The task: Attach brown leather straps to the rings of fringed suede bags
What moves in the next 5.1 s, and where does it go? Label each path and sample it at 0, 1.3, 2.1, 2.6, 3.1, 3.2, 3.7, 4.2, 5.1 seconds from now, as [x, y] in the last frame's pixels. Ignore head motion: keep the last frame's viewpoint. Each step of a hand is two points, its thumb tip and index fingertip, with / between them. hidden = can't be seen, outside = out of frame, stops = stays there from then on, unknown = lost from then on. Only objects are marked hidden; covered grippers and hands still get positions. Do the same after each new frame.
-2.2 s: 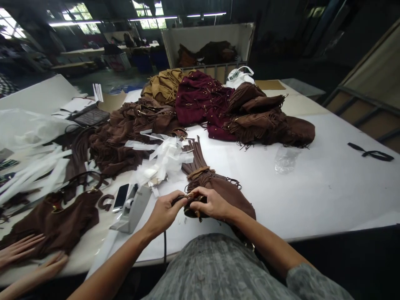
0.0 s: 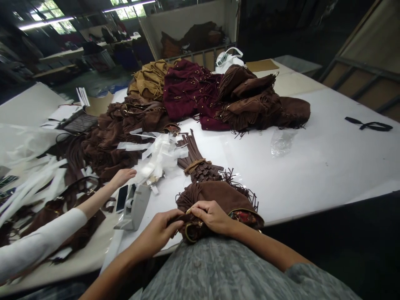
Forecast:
brown fringed suede bag: [219, 207] [227, 208] [206, 175] [209, 172] [213, 176] [209, 188] [213, 188] [213, 202] [222, 208]
brown leather strap: hidden [186, 184] [202, 164] [204, 165] [208, 168] [204, 176] [211, 174] [215, 224] hidden
left hand: [185, 222]/[185, 227] [186, 198]/[188, 202] [193, 189]/[194, 193] [190, 190]/[190, 194] [191, 199]/[189, 206] [188, 202]/[185, 211] [185, 202]/[183, 211] [190, 209]/[193, 217] [193, 202]/[191, 204]
right hand: [193, 210]/[189, 215] [207, 152]/[202, 144] [219, 121]/[217, 117] [222, 126]/[220, 121] [225, 134]/[223, 127] [225, 144]/[224, 137] [196, 196]/[189, 190] [191, 211]/[187, 211] [195, 204]/[192, 209]

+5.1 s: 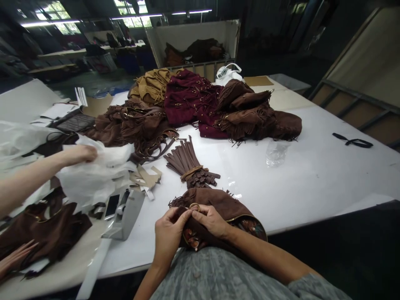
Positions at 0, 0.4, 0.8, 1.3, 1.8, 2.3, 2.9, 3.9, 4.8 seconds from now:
brown fringed suede bag: [219, 217] [220, 215] [223, 221] [214, 199] [216, 204] [216, 204] [217, 204] [221, 209] [215, 204]
brown leather strap: hidden hidden [200, 209] [160, 217] [186, 209] [187, 213] [192, 218] [196, 232] [194, 232]
left hand: [191, 210]/[188, 212] [190, 206]/[192, 201] [176, 170]/[180, 173] [193, 180]/[186, 194] [200, 209]/[195, 214] [203, 213]/[197, 222] [208, 218]/[205, 221] [211, 235]/[209, 239] [206, 237]/[205, 234]
right hand: [193, 213]/[189, 218] [197, 204]/[189, 208] [199, 171]/[191, 169] [202, 185]/[194, 182] [200, 208]/[194, 214] [205, 209]/[200, 209] [206, 212]/[206, 216] [211, 230]/[207, 237] [209, 224]/[213, 234]

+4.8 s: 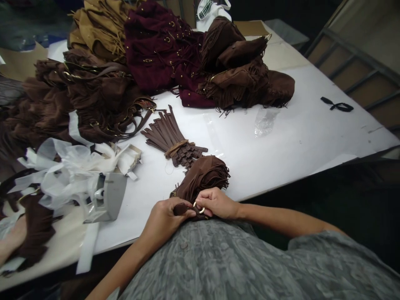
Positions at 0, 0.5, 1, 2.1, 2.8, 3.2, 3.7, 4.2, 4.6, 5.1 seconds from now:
brown fringed suede bag: [201, 181] [205, 180] [205, 178] [208, 175] [203, 174] [201, 172] [210, 179] [212, 176] [212, 178] [207, 174]
brown leather strap: [180, 210] [188, 209] [186, 203] hidden hidden hidden [198, 172] [182, 185] [182, 199] [181, 198]
left hand: [193, 213]/[192, 210] [197, 212]/[195, 216] [198, 216]/[194, 207] [210, 153]/[207, 150] [211, 165]/[207, 162] [204, 169]/[203, 172] [206, 173]/[202, 170] [197, 184]/[195, 185] [198, 197]/[188, 200] [195, 192]/[192, 192]
right hand: [195, 201]/[199, 210] [199, 205]/[197, 209] [200, 204]/[203, 209] [212, 145]/[212, 153] [215, 156]/[210, 160] [203, 173]/[210, 179] [203, 158]/[206, 171] [200, 189]/[190, 180] [196, 206]/[186, 199] [198, 188]/[192, 188]

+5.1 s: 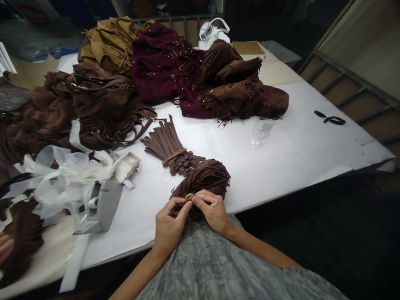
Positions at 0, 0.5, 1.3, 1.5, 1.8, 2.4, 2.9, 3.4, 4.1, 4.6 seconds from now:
brown fringed suede bag: [203, 185] [207, 181] [206, 181] [207, 180] [210, 182] [210, 189] [209, 190] [208, 192] [203, 194] [199, 195]
brown leather strap: [176, 210] [184, 201] [180, 203] [179, 200] [173, 218] [176, 229] [180, 213] [177, 216] [173, 220] [157, 234]
left hand: [191, 204]/[188, 204] [194, 193]/[192, 195] [193, 195]/[188, 201] [190, 193]/[187, 197] [187, 195]/[184, 198] [197, 206]/[192, 210] [197, 208]/[193, 214] [195, 211]/[193, 217] [190, 214]/[186, 222] [169, 222]/[167, 218]
right hand: [194, 200]/[188, 199] [188, 190]/[191, 178] [185, 190]/[188, 193] [186, 190]/[186, 188] [194, 200]/[184, 187] [197, 216]/[189, 203] [196, 219]/[190, 206] [196, 217]/[194, 205] [184, 236]/[189, 220] [184, 228]/[180, 222]

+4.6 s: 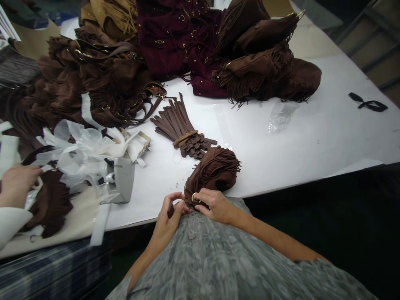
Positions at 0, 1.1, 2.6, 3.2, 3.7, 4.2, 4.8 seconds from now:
brown fringed suede bag: [211, 177] [213, 164] [218, 162] [219, 158] [218, 157] [216, 156] [210, 157]
brown leather strap: [171, 209] hidden [185, 179] [182, 189] [181, 182] [180, 187] [175, 187]
right hand: [196, 207]/[192, 201] [216, 165]/[211, 158] [197, 185]/[196, 181] [193, 176]/[191, 167] [191, 160]/[188, 158] [190, 158]/[188, 157] [187, 165]/[183, 162]

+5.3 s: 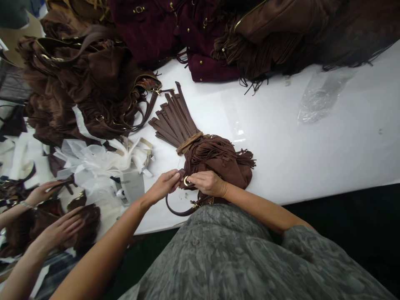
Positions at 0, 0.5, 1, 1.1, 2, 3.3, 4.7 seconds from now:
brown fringed suede bag: [219, 165] [216, 165] [214, 165] [214, 165] [212, 181] [213, 193] [226, 209]
brown leather strap: [172, 210] [170, 201] [170, 204] [170, 204] [184, 216] [192, 240] [196, 235]
left hand: [182, 174]/[179, 183] [187, 177]/[176, 186] [185, 178]/[175, 186] [186, 179]/[175, 188] [190, 210]/[180, 223] [195, 238]/[186, 252] [201, 240]/[193, 239]
right hand: [193, 183]/[185, 180] [195, 187]/[187, 188] [194, 191]/[187, 192] [194, 191]/[187, 194] [201, 223]/[194, 225] [205, 250]/[198, 239] [198, 231]/[203, 238]

